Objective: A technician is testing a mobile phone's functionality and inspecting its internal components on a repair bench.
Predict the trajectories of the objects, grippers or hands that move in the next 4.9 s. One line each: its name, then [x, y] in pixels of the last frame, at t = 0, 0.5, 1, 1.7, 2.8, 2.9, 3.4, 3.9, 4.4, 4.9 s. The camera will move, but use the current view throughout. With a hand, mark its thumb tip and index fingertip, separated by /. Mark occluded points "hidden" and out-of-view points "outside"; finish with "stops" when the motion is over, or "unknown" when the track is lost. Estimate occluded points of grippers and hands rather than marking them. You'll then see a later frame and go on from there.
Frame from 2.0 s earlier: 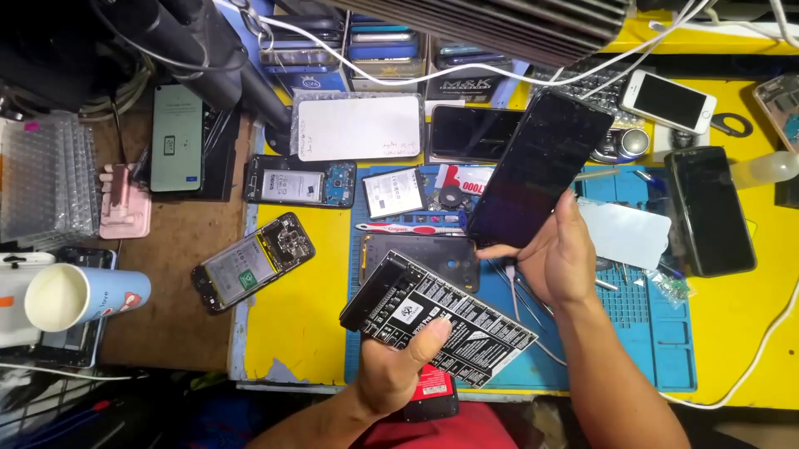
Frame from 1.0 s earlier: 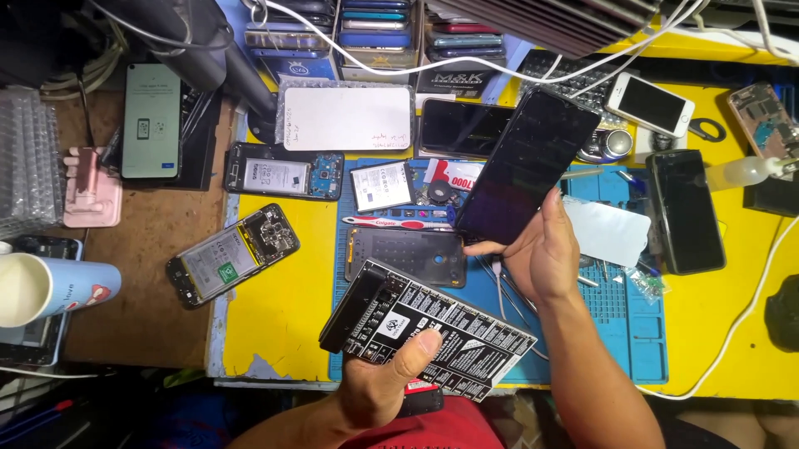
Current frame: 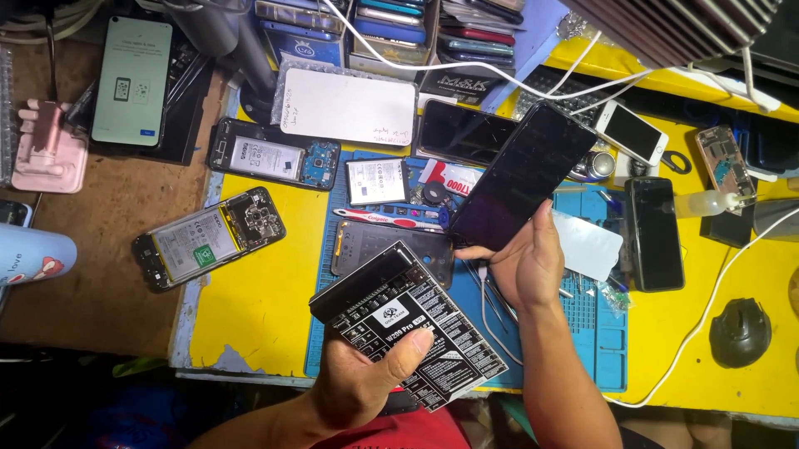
black smartphone: [523, 177] [524, 178] [524, 178] [522, 180] [509, 184] [507, 182] [501, 185] [500, 187] [496, 187] [506, 186]
black circuit board with white print: [407, 327] [406, 325] [404, 326] [383, 309] [389, 194] [391, 195] [390, 195] [385, 190] [376, 190] [377, 190]
left hand: [428, 338]/[424, 299] [429, 336]/[429, 306] [428, 334]/[421, 296] [400, 320]/[398, 293] [400, 195]/[395, 177] [401, 196]/[399, 178] [396, 192]/[397, 180] [388, 186]/[387, 176] [374, 174]/[378, 173] [379, 180]/[375, 169]
right hand: [547, 201]/[515, 169] [548, 201]/[512, 170] [547, 202]/[519, 170] [546, 202]/[510, 172] [545, 200]/[503, 171] [543, 198]/[500, 170] [537, 199]/[494, 173] [536, 201]/[491, 177] [531, 205]/[492, 176] [499, 223]/[499, 188]

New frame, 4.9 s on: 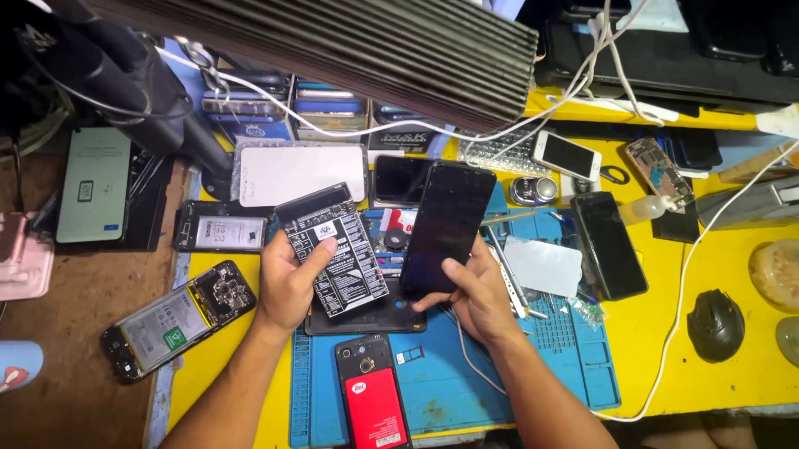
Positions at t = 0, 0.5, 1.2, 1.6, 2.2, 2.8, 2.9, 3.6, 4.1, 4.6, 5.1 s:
black smartphone: [448, 227] [452, 229] [459, 228] [461, 225] [467, 226] [454, 240] [438, 251] [405, 284] [398, 283] [390, 284] [388, 296]
black circuit board with white print: [332, 249] [344, 261] [345, 259] [349, 255] [356, 249] [378, 237] [387, 239] [387, 238] [380, 226] [377, 221] [370, 230]
left hand: [332, 240]/[328, 230] [348, 248]/[344, 239] [345, 248]/[341, 242] [347, 251]/[344, 243] [355, 245]/[345, 224] [350, 241]/[357, 226] [356, 251]/[356, 234] [360, 249]/[361, 225] [350, 242]/[355, 220] [343, 242]/[349, 218] [347, 240]/[343, 216]
right hand: [447, 262]/[444, 229] [437, 262]/[444, 232] [437, 261]/[448, 230] [441, 254]/[453, 230] [497, 226]/[443, 224] [489, 252]/[444, 232] [471, 275]/[438, 234] [408, 330]/[403, 269] [433, 266]/[371, 276] [423, 270]/[365, 280] [406, 333]/[379, 284]

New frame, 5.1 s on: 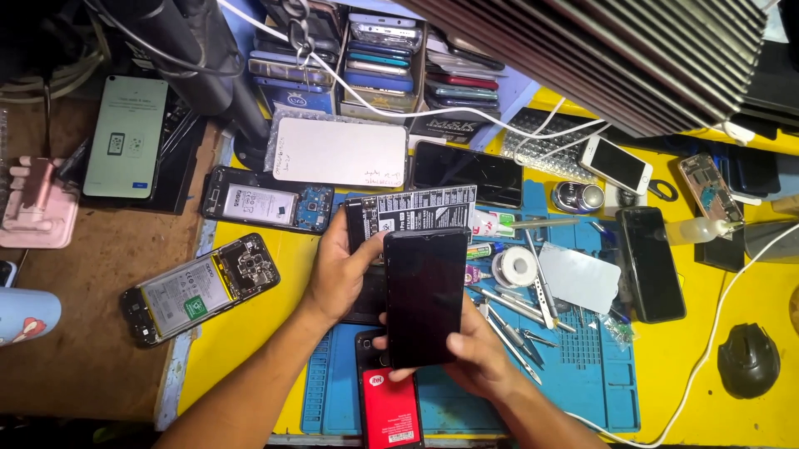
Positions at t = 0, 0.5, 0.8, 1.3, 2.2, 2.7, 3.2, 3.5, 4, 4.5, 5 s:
black smartphone: [424, 297] [426, 307] [415, 322] [407, 332] [413, 329] stops
black circuit board with white print: [409, 223] [406, 226] [364, 224] [367, 233] [361, 225] stops
left hand: [385, 232]/[381, 205] [382, 232]/[369, 197] [355, 209]/[352, 196] [358, 207]/[363, 199] [352, 202]/[352, 189] stops
right hand: [445, 341]/[413, 282] [440, 362]/[418, 299] [432, 375]/[406, 317] [422, 385]/[398, 319] [423, 385]/[405, 313] [421, 392]/[404, 321] [420, 394]/[401, 325] [420, 393]/[401, 326] [418, 392]/[401, 326] [430, 397]/[419, 330] [423, 397]/[399, 331]

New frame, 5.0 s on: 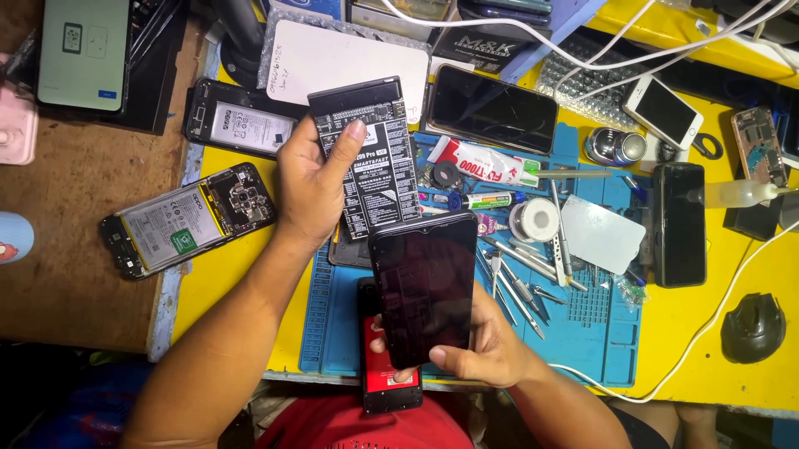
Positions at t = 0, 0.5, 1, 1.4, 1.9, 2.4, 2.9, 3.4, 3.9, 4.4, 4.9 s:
black smartphone: [426, 289] [443, 271] [544, 193] [482, 203] [449, 216] [451, 213] [464, 208] [468, 205] stops
black circuit board with white print: [366, 157] [351, 148] [349, 77] [371, 64] stops
left hand: [357, 128]/[357, 111] [341, 113]/[340, 100] [317, 81]/[317, 97] [344, 111]/[350, 115] [407, 206]/[427, 189] [405, 209]/[423, 188] [414, 244]/[430, 191] [415, 252]/[432, 192] [416, 264]/[433, 191] [413, 268]/[434, 192] [422, 263]/[431, 189]
right hand: [432, 357]/[407, 284] [491, 310]/[422, 249] [591, 220]/[516, 177] [521, 228]/[481, 189] [458, 297]/[446, 206] [458, 291]/[459, 201] [453, 283]/[466, 204] [457, 278]/[468, 204] [457, 276]/[471, 206] [460, 272]/[472, 204] [455, 272]/[468, 209]

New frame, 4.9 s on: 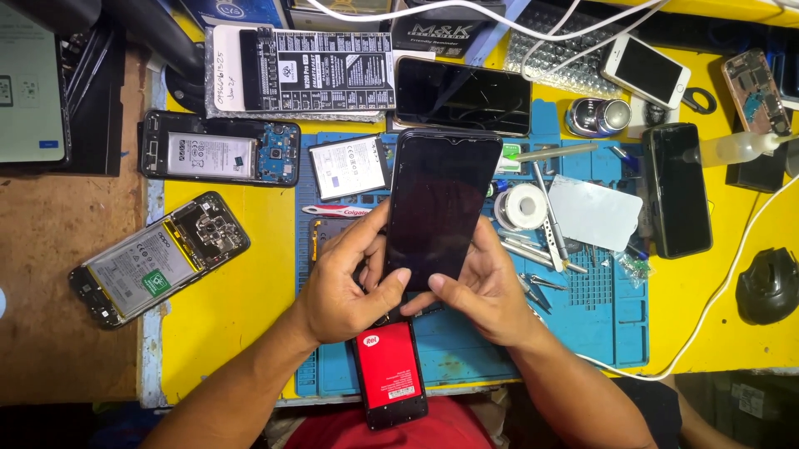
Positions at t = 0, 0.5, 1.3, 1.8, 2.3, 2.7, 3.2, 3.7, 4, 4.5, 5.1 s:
right hand: [431, 281]/[436, 213] [424, 282]/[429, 210] [450, 280]/[435, 204] [446, 281]/[434, 204] [437, 284]/[432, 207] [452, 277]/[433, 213] [438, 285]/[429, 209] [429, 271]/[430, 211] [435, 278]/[432, 208] [426, 288]/[431, 207] [443, 278]/[431, 210]

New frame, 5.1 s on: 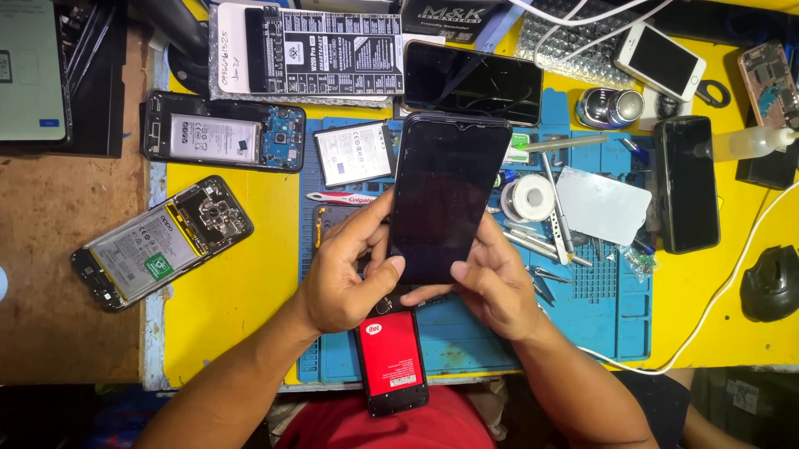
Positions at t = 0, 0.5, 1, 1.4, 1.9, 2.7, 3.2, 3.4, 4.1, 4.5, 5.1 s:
left hand: [392, 260]/[399, 191] [392, 261]/[401, 190] [393, 264]/[403, 191] [397, 263]/[400, 188] [392, 267]/[403, 192] [404, 272]/[415, 202] [393, 265]/[401, 192] [394, 264]/[402, 193] [397, 260]/[398, 193] [396, 257]/[399, 194] [396, 262]/[405, 198]
right hand: [451, 268]/[440, 198] [461, 264]/[441, 197] [440, 271]/[437, 200] [434, 279]/[438, 197] [434, 269]/[439, 200] [434, 252]/[441, 210] [424, 273]/[431, 207] [450, 257]/[435, 204] [442, 275]/[432, 201] [427, 279]/[432, 204] [445, 273]/[433, 198]

